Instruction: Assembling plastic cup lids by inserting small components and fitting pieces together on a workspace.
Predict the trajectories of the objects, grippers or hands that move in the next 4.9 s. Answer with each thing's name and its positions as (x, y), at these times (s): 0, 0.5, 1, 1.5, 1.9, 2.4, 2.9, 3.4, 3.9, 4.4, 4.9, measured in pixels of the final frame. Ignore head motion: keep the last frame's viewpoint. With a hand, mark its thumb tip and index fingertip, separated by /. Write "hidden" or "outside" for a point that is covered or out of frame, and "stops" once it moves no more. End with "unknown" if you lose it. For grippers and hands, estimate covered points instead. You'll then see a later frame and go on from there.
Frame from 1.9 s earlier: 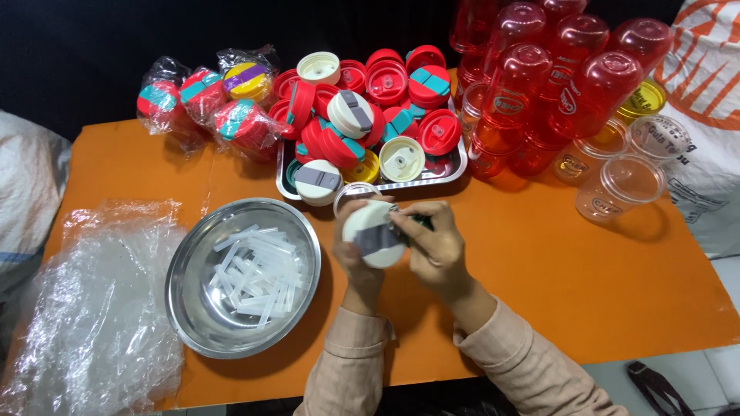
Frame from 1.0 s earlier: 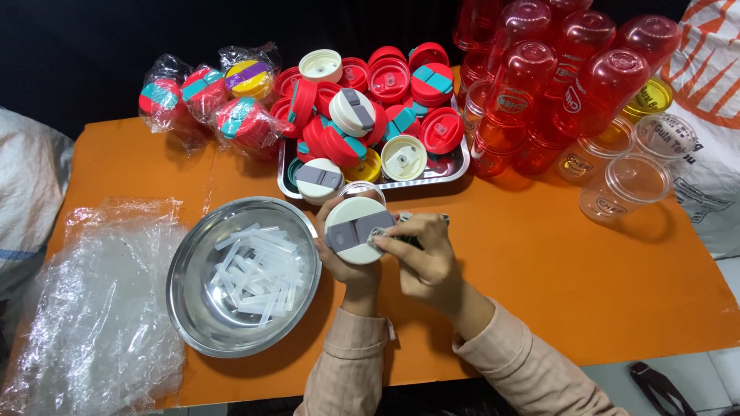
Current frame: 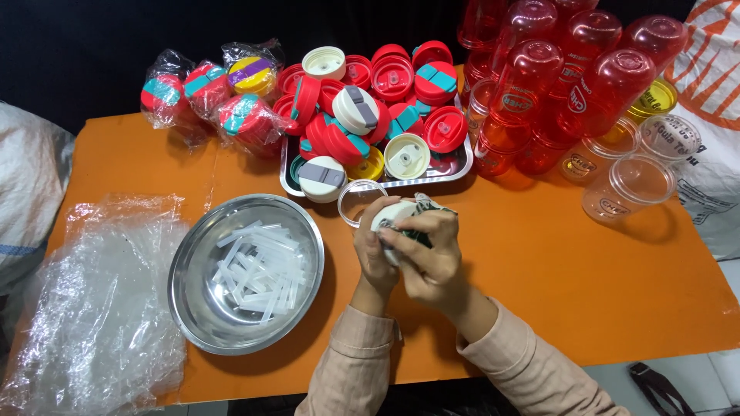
white cup lid with gray flip tab: (398, 231) (388, 226) (402, 233) (406, 232) (402, 231) (385, 236) (373, 227) (369, 229) (370, 220) (378, 214) (388, 214)
small green patterned cloth: (419, 229) (416, 230) (426, 223) (434, 226) (418, 230) (420, 222) (418, 227) (427, 244) (432, 234) (434, 239) (432, 225)
left hand: (366, 233)/(398, 198) (345, 238)/(377, 196) (372, 261)/(400, 200) (418, 271)/(395, 198) (407, 262)/(396, 202) (346, 217)/(383, 193) (338, 212)/(376, 187) (326, 212)/(378, 192) (310, 213)/(380, 194) (319, 226)/(383, 181) (378, 267)/(368, 185)
right hand: (398, 240)/(382, 233) (403, 238)/(381, 243) (420, 222)/(400, 221) (428, 231)/(408, 233) (420, 235)/(405, 236) (433, 218)/(412, 210) (420, 227)/(406, 217) (416, 235)/(407, 226) (421, 228)/(404, 230) (418, 234)/(404, 235) (429, 219)/(421, 212)

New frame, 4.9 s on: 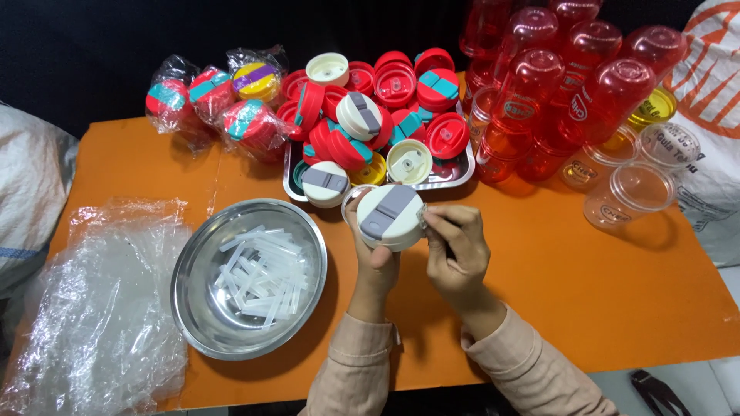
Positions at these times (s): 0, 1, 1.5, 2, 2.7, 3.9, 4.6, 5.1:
white cup lid with gray flip tab: (391, 216) (392, 210) (400, 222) (399, 221) (392, 222) (396, 228) (403, 237) (404, 238)
small green patterned cloth: (435, 228) (430, 247) (413, 240) hidden hidden hidden hidden (448, 245)
left hand: (381, 269)/(371, 188) (402, 244)/(351, 194) (376, 244)/(377, 185) (377, 240)/(382, 187) (394, 245)/(371, 198) (395, 248)/(373, 208) (408, 262)/(385, 214) (393, 258)/(386, 210)
right hand: (431, 221)/(424, 214) (420, 239)/(417, 234) (423, 236)/(406, 239) (423, 230)/(403, 234) (399, 253)/(396, 231) (410, 252)/(402, 231) (434, 247)/(423, 231) (426, 226)/(426, 211)

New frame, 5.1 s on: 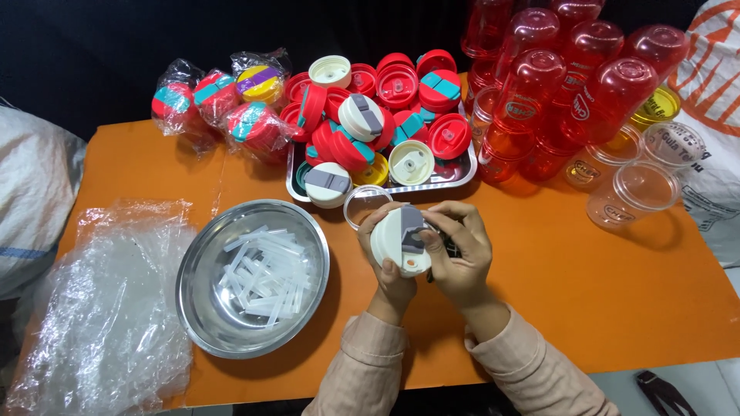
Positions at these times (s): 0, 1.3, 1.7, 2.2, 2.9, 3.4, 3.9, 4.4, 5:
white cup lid with gray flip tab: (402, 240) (394, 233) (392, 231) (396, 232) (396, 236) (392, 235) (394, 235) (397, 236) (389, 233)
small green patterned cloth: (446, 247) (435, 253) (430, 237) (431, 234) (433, 234) (419, 242) hidden hidden (435, 261)
left hand: (391, 261)/(384, 213) (392, 258)/(369, 212) (385, 254)/(368, 211) (391, 253)/(377, 209) (372, 244)/(382, 206) (368, 242)/(375, 206) (369, 239)/(378, 204) (375, 250)/(375, 210) (374, 252)/(373, 209)
right hand: (425, 229)/(425, 213) (410, 241)/(411, 236) (412, 241)/(403, 241) (416, 236)/(406, 246) (416, 244)/(408, 250) (418, 234)/(403, 247) (419, 241)/(405, 252) (418, 242)/(411, 254) (415, 254)/(412, 263)

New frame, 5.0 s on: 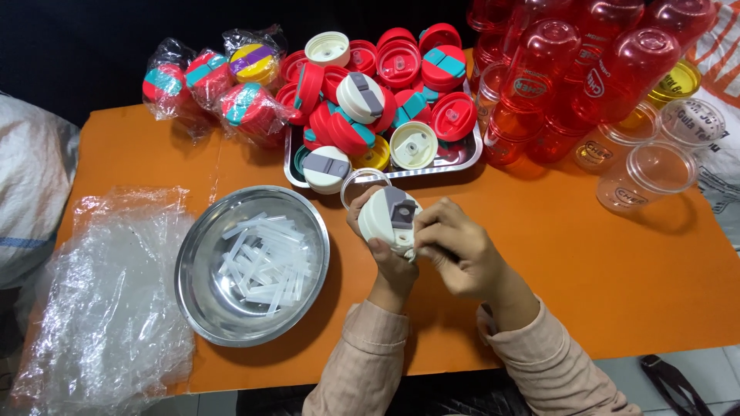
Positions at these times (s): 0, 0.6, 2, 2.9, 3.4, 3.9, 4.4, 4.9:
white cup lid with gray flip tab: (390, 221) (397, 224) (405, 223) (396, 225) (395, 230) (396, 231) (392, 232) (388, 230)
small green patterned cloth: (437, 250) (419, 236) (434, 215) (435, 219) (443, 227) (431, 224) (426, 227) (417, 222)
left hand: (375, 240)/(373, 196) (383, 249)/(377, 201) (419, 244)/(382, 207) (405, 248)/(372, 209) (399, 263)/(365, 216) (405, 256)/(370, 214) (399, 256)/(365, 214) (392, 253)/(361, 213)
right hand: (416, 242)/(414, 251) (414, 228)/(411, 230) (423, 218)/(417, 223) (428, 218)/(413, 226) (442, 208)/(430, 213) (424, 220)/(415, 213) (417, 226)/(409, 218) (416, 217)/(408, 216)

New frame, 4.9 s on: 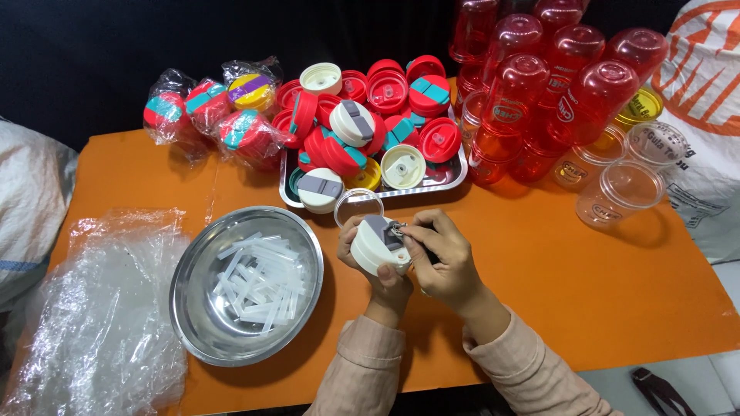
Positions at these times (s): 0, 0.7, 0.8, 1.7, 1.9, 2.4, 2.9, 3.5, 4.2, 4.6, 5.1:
white cup lid with gray flip tab: (382, 246) (385, 249) (385, 251) (389, 248) (389, 248) (396, 241) (385, 223) (390, 230) (390, 230) (394, 233) (391, 237)
small green patterned cloth: (409, 238) (433, 249) (422, 243) (427, 237) (433, 231) (440, 244) (428, 251) (410, 267) stops
left hand: (385, 269)/(355, 231) (401, 278)/(360, 235) (401, 279)/(362, 236) (393, 270)/(369, 227) (387, 272)/(368, 227) (375, 264)/(371, 209) (338, 246)/(358, 200) (375, 252)/(362, 209) (377, 251)/(359, 209) (386, 248)/(364, 206) (387, 253)/(363, 212)
right hand: (408, 234)/(401, 232) (429, 241)/(419, 238) (414, 244)/(408, 242) (418, 237)/(405, 238) (420, 232)/(409, 230) (434, 243)/(414, 236) (398, 278)/(406, 217) (396, 250)/(386, 240) (393, 252)/(386, 235) (391, 264)/(383, 242) (391, 255)/(377, 238)

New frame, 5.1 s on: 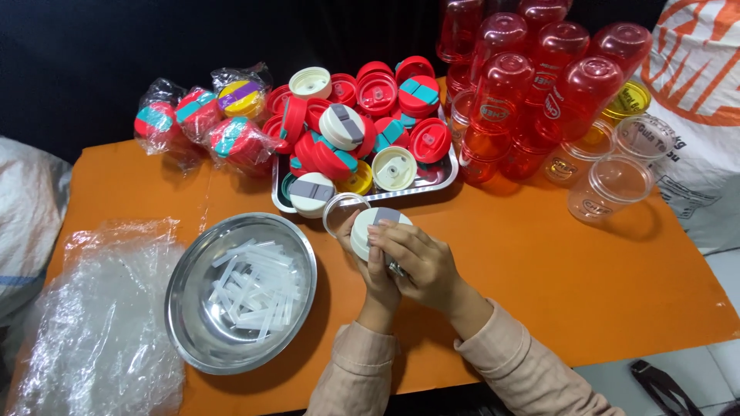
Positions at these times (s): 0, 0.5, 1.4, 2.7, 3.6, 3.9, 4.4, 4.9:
white cup lid with gray flip tab: (382, 237) (387, 241) (387, 242) (364, 244) (377, 238) (378, 240) (405, 253) (382, 239)
small green patterned cloth: (395, 268) (404, 282) (423, 252) (412, 242) (412, 269) (416, 286) (434, 271) (443, 246)
left hand: (377, 253)/(354, 213) (388, 265)/(360, 220) (348, 249)/(357, 201) (314, 250)/(348, 210) (332, 236)/(380, 197) (353, 236)/(386, 201) (403, 259)/(410, 215) (345, 238)/(387, 204)
right hand: (381, 255)/(367, 239) (389, 265)/(376, 254) (422, 227)/(430, 229) (409, 239)/(391, 228) (388, 279)/(373, 242) (392, 280)/(378, 247) (438, 238)/(423, 226) (462, 223)/(464, 179)

